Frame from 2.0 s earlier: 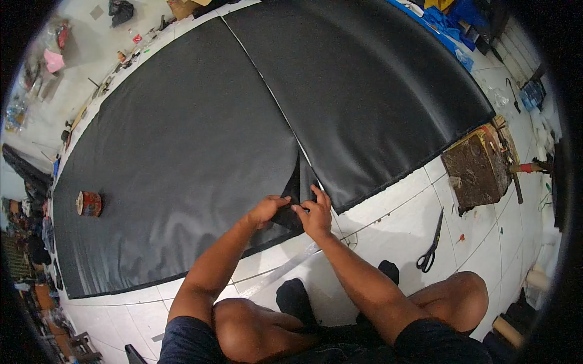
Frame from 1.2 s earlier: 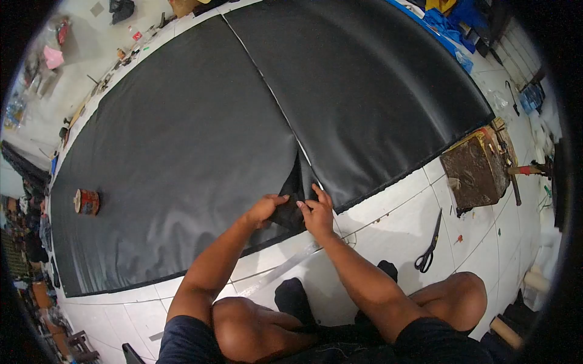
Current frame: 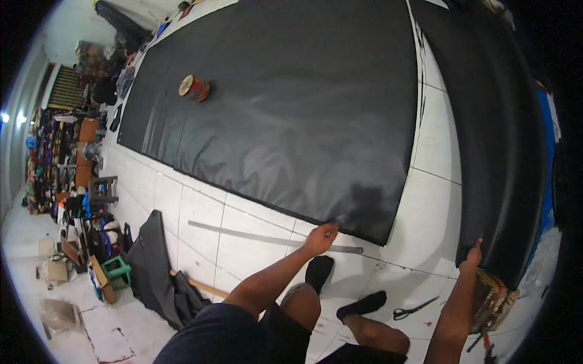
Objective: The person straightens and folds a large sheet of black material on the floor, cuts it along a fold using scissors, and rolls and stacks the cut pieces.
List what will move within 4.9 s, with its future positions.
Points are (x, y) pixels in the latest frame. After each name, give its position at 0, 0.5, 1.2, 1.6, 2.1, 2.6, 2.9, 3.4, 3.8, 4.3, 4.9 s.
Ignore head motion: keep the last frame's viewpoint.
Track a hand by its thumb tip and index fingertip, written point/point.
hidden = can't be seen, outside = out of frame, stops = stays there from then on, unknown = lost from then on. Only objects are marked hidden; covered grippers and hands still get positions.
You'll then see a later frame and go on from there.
black sheet from roll: (496, 146) hidden hidden hidden hidden outside outside outside (125, 2) (135, 29) (207, 56)
left hand: (336, 234)/(336, 231) (322, 265)/(316, 264) unknown

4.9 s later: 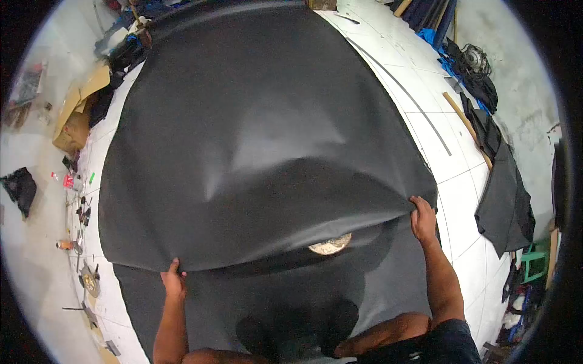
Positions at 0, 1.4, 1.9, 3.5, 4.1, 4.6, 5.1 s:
black sheet from roll: (260, 146) (278, 157) (287, 162) (317, 163) (291, 191) (246, 200) (225, 208)
red cement-filled can: (330, 244) (319, 275) (313, 311) (313, 311) (313, 311) (310, 310) (311, 298)
left hand: (176, 261)/(174, 260) (215, 256)/(218, 255) (215, 258)/(216, 260) (183, 272)/(189, 276) (190, 272)/(190, 273) (194, 271)/(194, 276) (195, 272)/(193, 277)
right hand: (417, 213)/(415, 199) (319, 290)/(325, 276) (327, 299)/(329, 285) (430, 212)/(432, 217) (379, 241)/(381, 239) (315, 334)/(314, 321) (307, 308)/(314, 299)

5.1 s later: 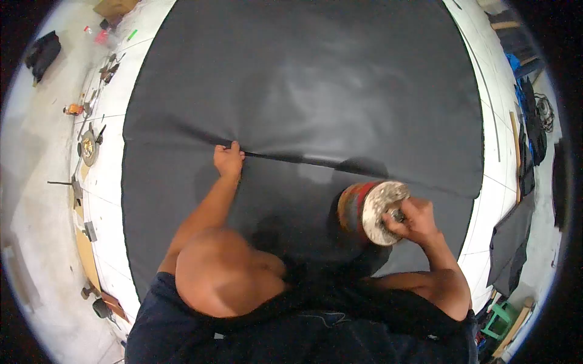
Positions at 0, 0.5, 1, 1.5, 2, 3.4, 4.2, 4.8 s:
black sheet from roll: (310, 77) (287, 66) (285, 61) outside stops
red cement-filled can: (373, 213) (383, 150) (383, 146) stops
left hand: (236, 141)/(230, 147) (237, 142)/(233, 147) (185, 140)/(180, 147) (230, 167)/(218, 165) outside/(209, 340) unknown
right hand: (385, 218)/(396, 209) (393, 144)/(405, 139) (396, 159)/(405, 141) (418, 165)/(424, 138) outside unknown

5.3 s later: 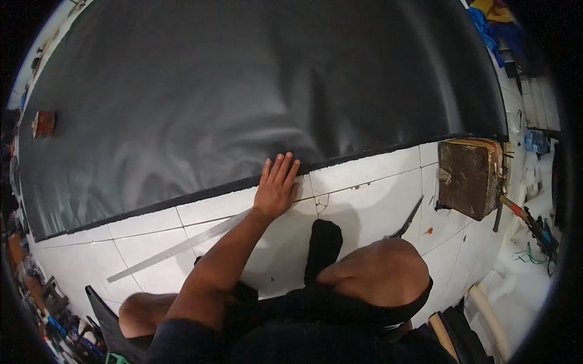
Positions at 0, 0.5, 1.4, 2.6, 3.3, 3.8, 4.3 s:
black scissors: (410, 221) (368, 212) (319, 205) (314, 173) (308, 141) (302, 111) (299, 95)
left hand: (293, 185)/(297, 161) (294, 179)/(301, 166) (299, 178)/(303, 167) (297, 192)/(300, 168) (295, 194)/(299, 170) (300, 192)/(301, 167) (316, 191)/(311, 162)
right hand: (386, 238)/(393, 240) (357, 240)/(359, 238) (313, 218)/(318, 225) (307, 192)/(314, 200) (299, 155)/(306, 169) (295, 121)/(299, 139) (295, 110)/(300, 130)

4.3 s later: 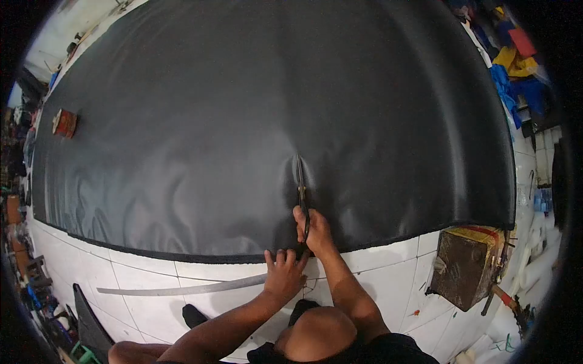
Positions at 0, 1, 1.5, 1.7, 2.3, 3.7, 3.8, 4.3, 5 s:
black scissors: (302, 194) (294, 93) (294, 82) (293, 82) (296, 84) (288, 54) (288, 54) (282, 15) (280, 11)
left hand: (305, 277)/(306, 252) (302, 277)/(307, 251) (312, 245)/(299, 213) (290, 131)/(267, 105) (290, 128)/(268, 102) unknown
right hand: (296, 207)/(298, 223) (286, 96)/(293, 115) (286, 82)/(291, 102) (287, 82)/(290, 102) (296, 93)/(297, 111) (281, 62)/(289, 75) (281, 61)/(290, 73) (276, 16)/(282, 31) (274, 14)/(281, 27)

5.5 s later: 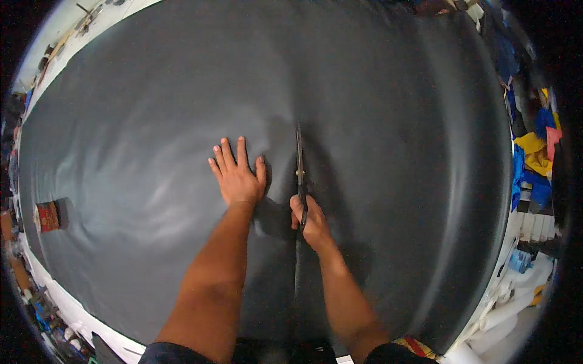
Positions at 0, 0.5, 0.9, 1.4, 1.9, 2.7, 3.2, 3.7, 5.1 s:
black scissors: (301, 175) (299, 141) (299, 131) (296, 67) (290, 20) outside (372, 272) (374, 277) outside
right hand: (294, 194)/(295, 212) (290, 163)/(291, 177) (290, 145)/(295, 168) (285, 72)/(290, 96) (279, 19)/(285, 39) outside/(277, 6) (358, 275)/(376, 272) (353, 282)/(375, 281) outside/(329, 362)

